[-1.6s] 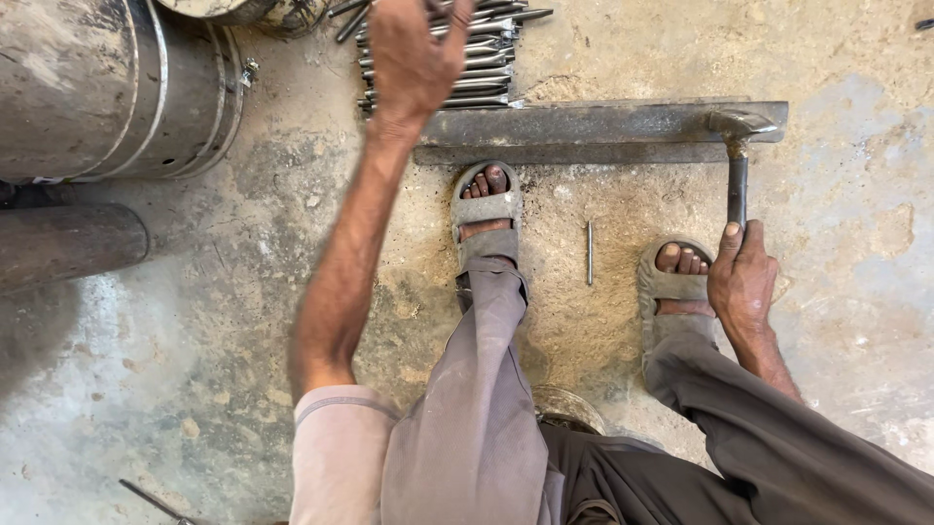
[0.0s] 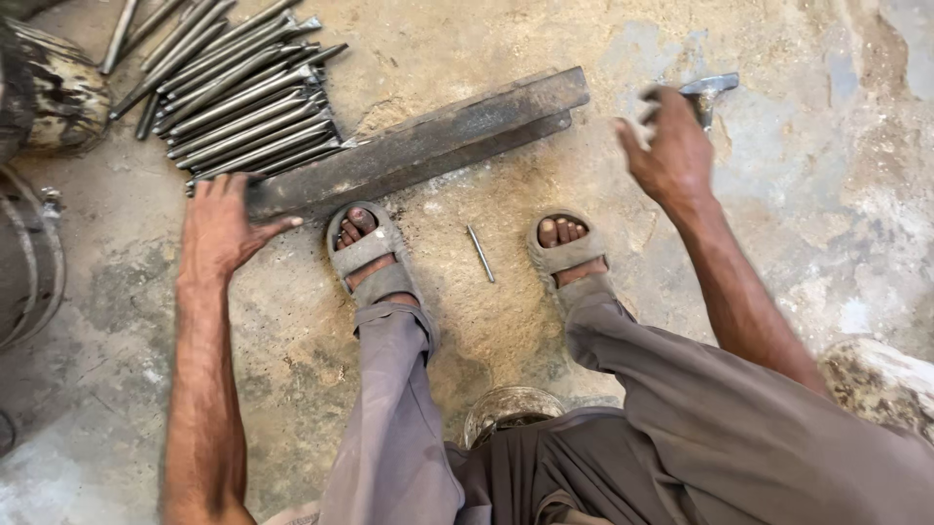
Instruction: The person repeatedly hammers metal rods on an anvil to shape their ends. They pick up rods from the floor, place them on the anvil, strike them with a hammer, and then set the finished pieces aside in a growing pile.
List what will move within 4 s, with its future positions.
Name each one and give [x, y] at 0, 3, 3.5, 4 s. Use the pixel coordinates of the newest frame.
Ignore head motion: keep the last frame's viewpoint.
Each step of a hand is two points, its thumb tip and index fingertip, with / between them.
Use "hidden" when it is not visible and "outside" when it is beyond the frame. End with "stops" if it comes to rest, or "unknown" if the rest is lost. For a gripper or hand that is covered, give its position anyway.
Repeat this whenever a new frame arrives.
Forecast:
steel rail anvil: [420, 147] [398, 122] [424, 130] [420, 134]
left hand: [298, 225]/[248, 179] [308, 166]/[266, 108] [328, 200]/[275, 157] [329, 205]/[282, 165]

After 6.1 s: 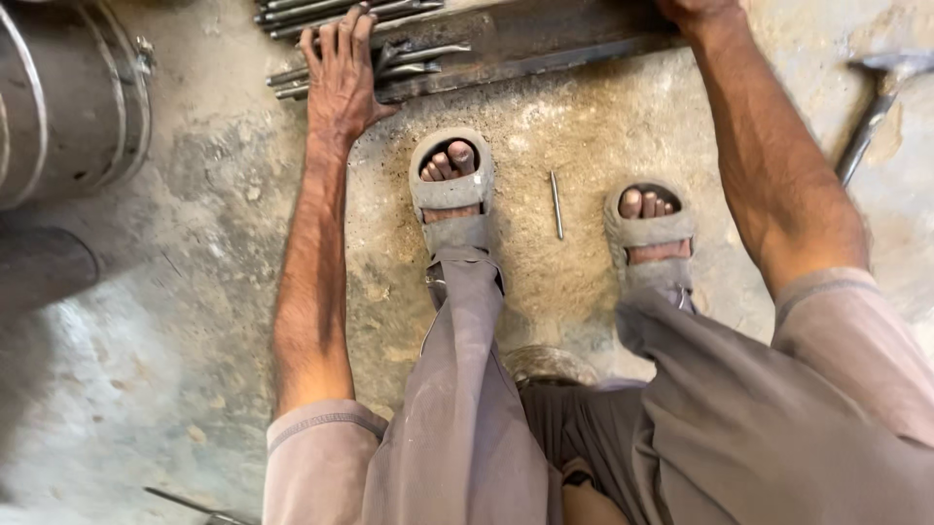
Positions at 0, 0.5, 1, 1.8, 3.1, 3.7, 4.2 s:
hammer with metal handle: [873, 114] [873, 114] [873, 114] [873, 114] [873, 114] [836, 141] [849, 139]
steel rail anvil: [533, 41] [513, 37] stops
small thin metal punch: [556, 204] [556, 204] [556, 204] [547, 192] [716, 174] outside [660, 2]
steel rod with flattened tip: hidden [385, 96] [410, 109] [591, 30] stops
left hand: [405, 110]/[366, 6] [388, 102]/[315, 66] [400, 139]/[383, 127] [564, 36]/[577, 10] [625, 165]/[648, 141] [646, 16]/outside [646, 21]/outside

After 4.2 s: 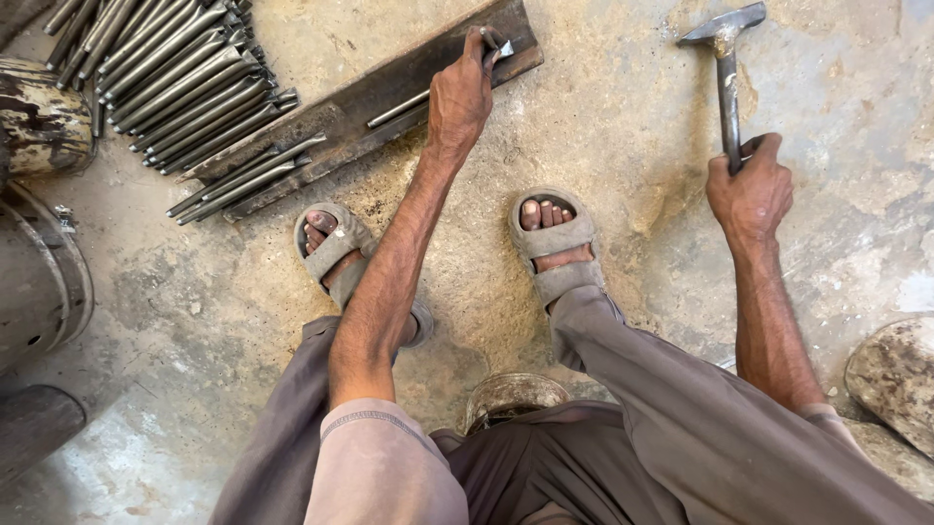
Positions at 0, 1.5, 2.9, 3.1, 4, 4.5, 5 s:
hammer with metal handle: [727, 95] [751, 91] [710, 10] [590, 24] [788, 97] [789, 140] [777, 136]
small thin metal punch: [489, 39] [503, 33] hidden hidden [688, 127] [681, 112] hidden
left hand: [495, 52]/[485, 19] [495, 48]/[502, 0] [492, 44]/outside [487, 40]/outside [617, 125]/[623, 122] [702, 151]/[683, 147] [687, 130]/[687, 121]
right hand: [723, 161]/[748, 152] [746, 128]/[725, 147] [647, 54]/[661, 49] [622, 66]/[652, 69] [775, 150]/[753, 171] [782, 183]/[742, 207] [768, 187]/[726, 208]

